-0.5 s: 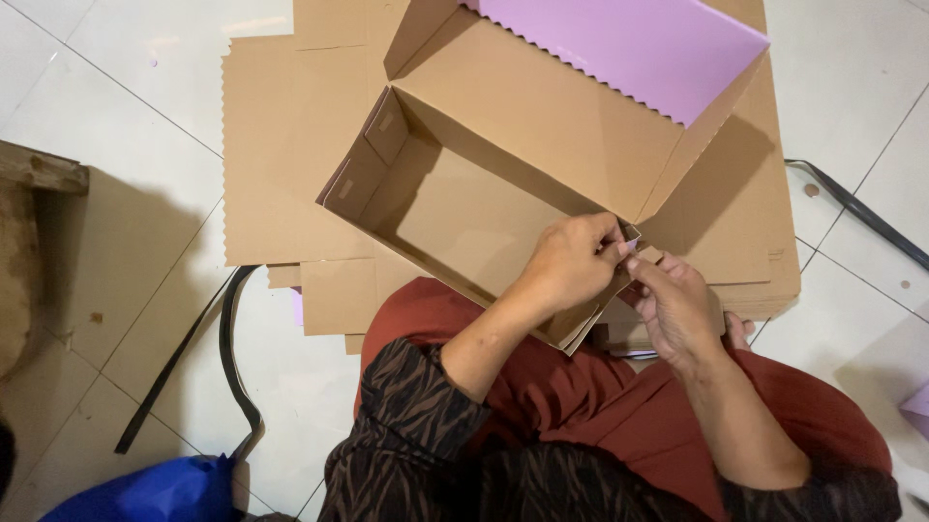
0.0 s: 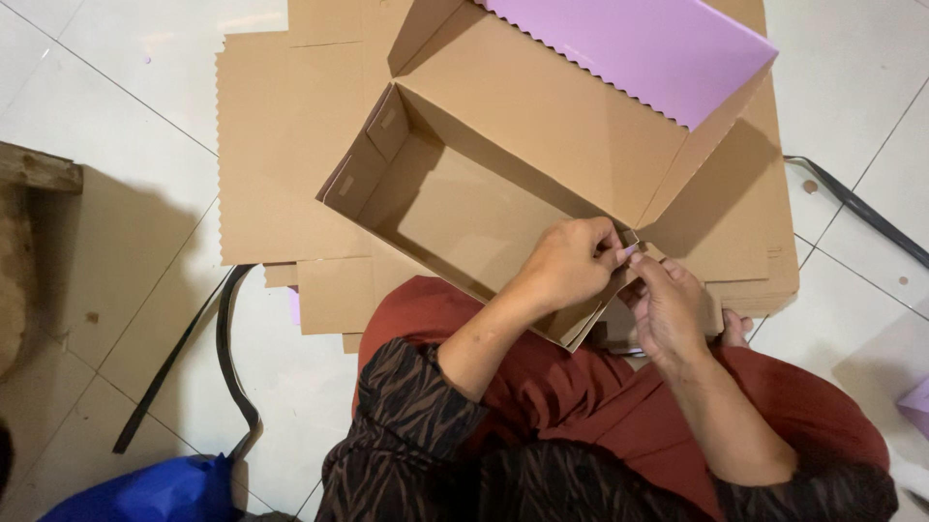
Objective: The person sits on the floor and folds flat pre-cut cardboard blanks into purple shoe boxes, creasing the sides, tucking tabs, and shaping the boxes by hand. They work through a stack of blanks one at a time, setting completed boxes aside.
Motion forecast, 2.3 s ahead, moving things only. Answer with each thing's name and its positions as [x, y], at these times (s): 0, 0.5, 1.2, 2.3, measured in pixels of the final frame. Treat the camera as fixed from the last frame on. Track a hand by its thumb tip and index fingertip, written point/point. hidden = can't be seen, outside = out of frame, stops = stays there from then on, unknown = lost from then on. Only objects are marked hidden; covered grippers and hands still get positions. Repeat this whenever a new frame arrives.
left hand: [623, 250]/[611, 252] [627, 252]/[632, 240] [633, 243]/[622, 246] [639, 257]/[637, 232]
right hand: [637, 257]/[649, 265] [634, 252]/[632, 247] [632, 261]/[622, 250] [663, 243]/[650, 239]

